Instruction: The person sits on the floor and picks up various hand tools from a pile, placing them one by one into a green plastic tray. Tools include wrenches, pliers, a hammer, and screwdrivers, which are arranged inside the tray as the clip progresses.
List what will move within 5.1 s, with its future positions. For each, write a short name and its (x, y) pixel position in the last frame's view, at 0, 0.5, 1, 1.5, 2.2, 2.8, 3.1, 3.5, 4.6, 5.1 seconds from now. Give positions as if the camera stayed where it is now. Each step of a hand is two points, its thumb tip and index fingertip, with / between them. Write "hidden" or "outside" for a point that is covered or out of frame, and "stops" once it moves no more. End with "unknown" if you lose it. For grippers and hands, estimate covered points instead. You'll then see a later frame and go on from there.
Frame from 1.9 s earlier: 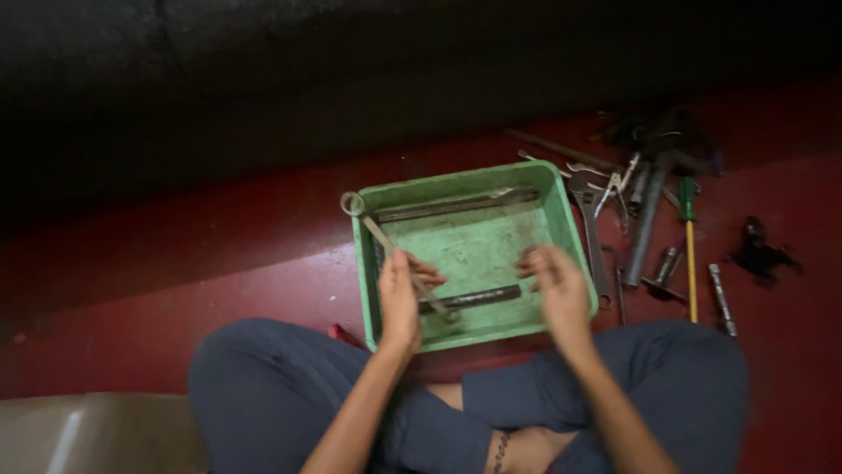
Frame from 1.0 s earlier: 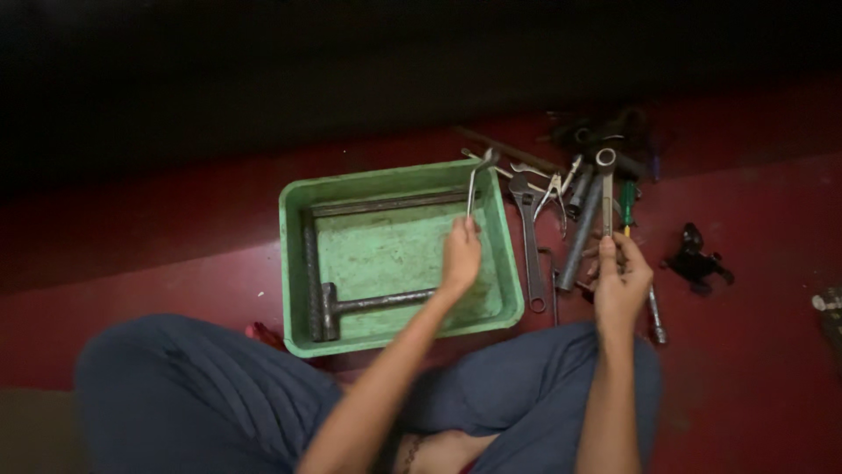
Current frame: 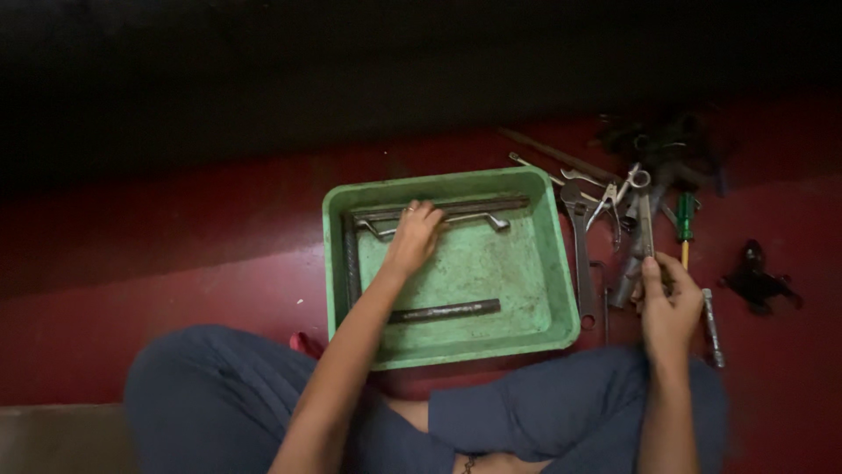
medium offset ring spanner: (647, 238) (624, 252) (550, 256) (469, 279) (422, 233) (427, 227) (427, 227) (425, 233) stops
chrome socket extension bar: (712, 328) (712, 328) (712, 328) (712, 328) (712, 328) (712, 328) (712, 328) (712, 328) (693, 320) (715, 289)
left hand: (441, 228)/(442, 217) (432, 230)/(438, 212) (450, 240)/(445, 211) (442, 287)/(458, 270) (404, 243)/(413, 229) (409, 238)/(421, 223) (413, 236)/(421, 218) (408, 235)/(416, 220) (422, 234)/(417, 212) (411, 236)/(401, 221)
right hand: (648, 261)/(643, 254) (625, 265)/(625, 254) (562, 275)/(561, 261) (481, 291)/(477, 275) (508, 269)/(505, 255) (518, 264)/(515, 254) (520, 265)/(516, 254) (522, 266)/(518, 255) (676, 296)/(686, 300) (700, 290)/(720, 284)

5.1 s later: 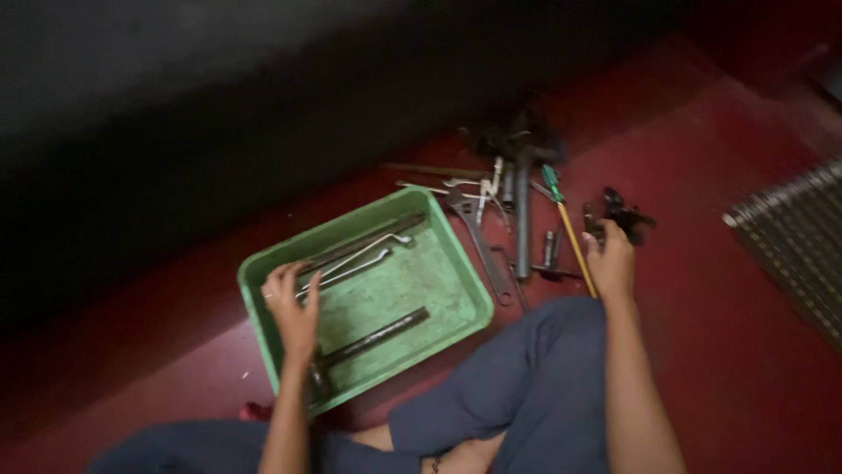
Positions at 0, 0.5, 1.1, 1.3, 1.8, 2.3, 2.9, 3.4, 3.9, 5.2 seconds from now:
chrome socket extension bar: (592, 232) (420, 296) (438, 250) (434, 249) (431, 242) (426, 234) stops
green and yellow screwdriver: (570, 232) (570, 232) (570, 232) (570, 232) (570, 232) (570, 232) (581, 229) (592, 233) (585, 234) (585, 234)
flat open-end wrench: hidden hidden hidden hidden (543, 183) (543, 183) (543, 183) (558, 192) (554, 201) (438, 274)
left hand: (320, 274)/(307, 265) (404, 277)/(422, 271) (431, 242)/(421, 232) (446, 274)/(426, 239) (448, 274)/(428, 236) (429, 274)/(418, 249) (436, 284)/(424, 269) (435, 282)/(423, 270) (434, 284)/(422, 275) (432, 260)/(425, 264)
right hand: (583, 236)/(597, 226) (419, 294)/(419, 277) (482, 238)/(480, 234) (493, 232)/(489, 226) (559, 226)/(556, 221) (514, 223)/(532, 225) (537, 188)/(547, 183) (570, 201)/(579, 200) (569, 201)/(575, 200) (494, 226)/(491, 222)

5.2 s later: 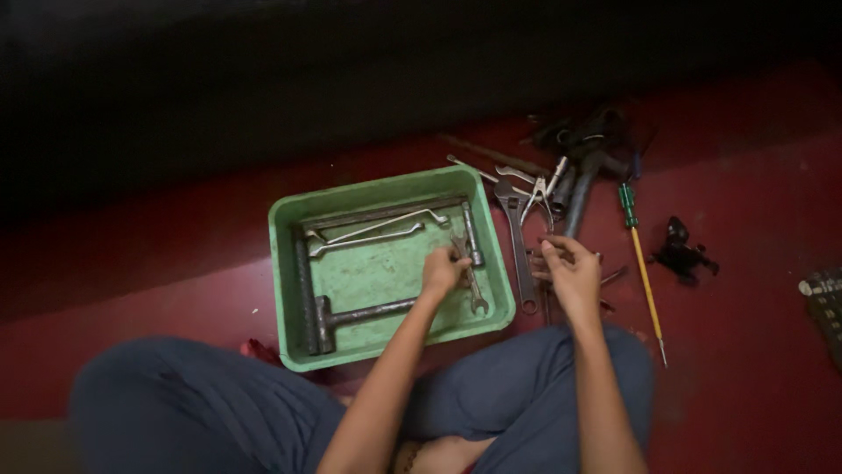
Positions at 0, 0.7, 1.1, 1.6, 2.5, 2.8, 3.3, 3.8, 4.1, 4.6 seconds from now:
small thin ring spanner: hidden hidden hidden (611, 193) (421, 266) (378, 266) (373, 247) (363, 243) stops
left hand: (468, 260)/(459, 262) (486, 263)/(475, 247) (531, 290)/(511, 252) (527, 288)/(506, 255) (391, 279)/(371, 240) (352, 289)/(352, 271) (364, 279)/(352, 250) (362, 271)/(352, 246) stops
right hand: (547, 244)/(543, 240) (642, 225)/(645, 223) (627, 195)/(633, 187) (604, 201)/(624, 200) (452, 276)/(437, 266) (425, 272)/(409, 264) (409, 246)/(403, 236) (511, 203)/(522, 194) (555, 223)/(562, 197) (551, 218)/(549, 201)

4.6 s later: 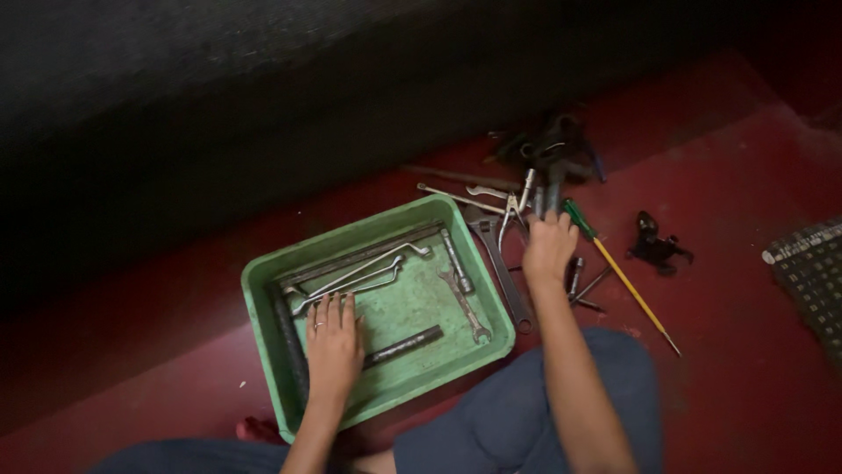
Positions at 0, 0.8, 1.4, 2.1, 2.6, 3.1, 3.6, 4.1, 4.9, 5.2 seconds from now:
short metal tube socket: (538, 205) (446, 303) (373, 383) (370, 384) (354, 389) stops
silver pliers: (512, 211) (512, 211) (512, 211) (512, 211) (512, 211) (512, 211) (535, 250) (503, 275) (350, 328) (416, 339)
left hand: (357, 319)/(347, 295) (408, 356)/(388, 312) (366, 392)/(353, 382) (312, 369)/(319, 355) (329, 361)/(329, 348) (331, 352)/(331, 340) (328, 349)/(327, 336) (371, 345)/(389, 337) (373, 339)/(354, 315) (402, 365)/(399, 343)
right hand: (537, 234)/(531, 218) (478, 293)/(471, 282) (445, 313)/(444, 291) (381, 375)/(388, 366) (436, 309)/(444, 294) (514, 242)/(527, 239) (532, 246)/(539, 252) (509, 279)/(509, 283) (457, 289)/(455, 274) (432, 328)/(428, 306)

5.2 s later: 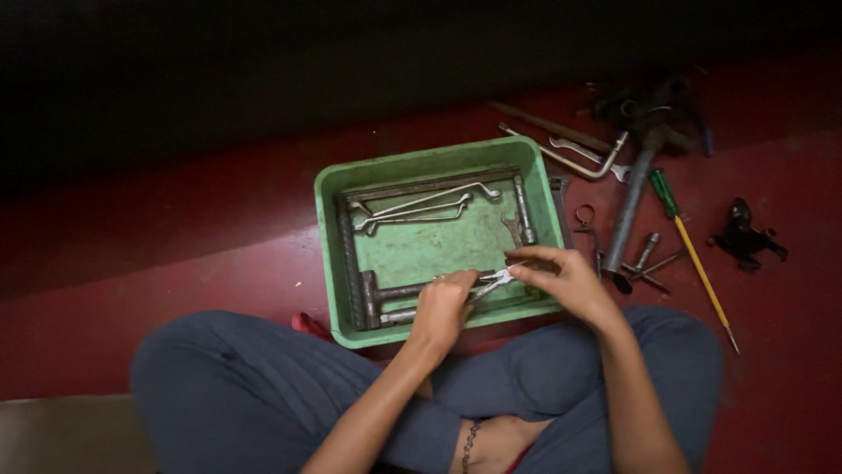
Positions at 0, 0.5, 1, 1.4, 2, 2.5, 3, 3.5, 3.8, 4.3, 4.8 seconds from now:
silver pliers: (492, 280) (474, 283) (472, 275) (469, 276) (458, 278) (457, 270) (440, 261) (426, 269) stops
long black hex key: (596, 255) (596, 255) (596, 255) (596, 255) (596, 255) (596, 255) (596, 255) (596, 255) (596, 255) (607, 247) (648, 246)
left hand: (471, 302)/(474, 280) (459, 290)/(465, 274) (428, 289)/(443, 258) (427, 278)/(438, 269) (409, 279)/(412, 265) (373, 254)/(374, 244) (261, 235)/(180, 187) (289, 231)/(234, 197) (290, 235)/(246, 205) (280, 236)/(242, 220) (305, 235)/(271, 210)
right hand: (514, 271)/(509, 250) (481, 296)/(479, 272) (479, 291)/(478, 263) (480, 286)/(480, 265) (461, 295)/(462, 267) (452, 297)/(456, 264) (431, 277)/(428, 248) (423, 278)/(412, 262) (496, 253)/(497, 232) (602, 243)/(612, 239) (662, 208)/(665, 195)

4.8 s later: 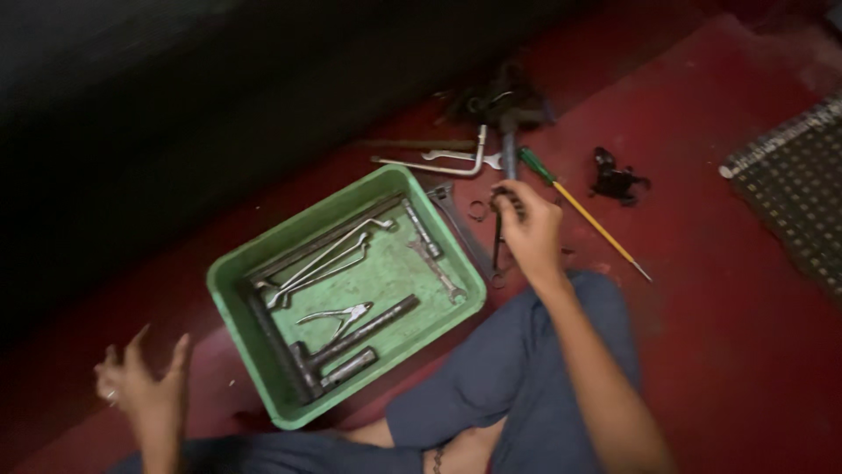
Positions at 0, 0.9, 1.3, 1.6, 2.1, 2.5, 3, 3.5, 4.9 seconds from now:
short metal tube socket: (349, 369) (349, 369) (349, 375) (341, 376) (317, 395) stops
long black hex key: (497, 237) (403, 334) (400, 331) (399, 329) (344, 301) (298, 317) (298, 306) (309, 303) (312, 297)
left hand: (191, 343)/(147, 331) (283, 361)/(274, 347) (335, 383)/(335, 374) (321, 384)/(327, 379) (226, 357)/(227, 352) (222, 357)/(224, 348) (229, 356)/(229, 334) (245, 329)/(246, 321) (254, 306)/(255, 298)
right hand: (498, 198)/(497, 186) (425, 294)/(429, 275) (428, 285)/(429, 277) (430, 284)/(435, 271) (387, 271)/(385, 261) (346, 294)/(348, 283) (355, 294)/(348, 278) (355, 291)/(345, 279) (361, 248)/(360, 231)

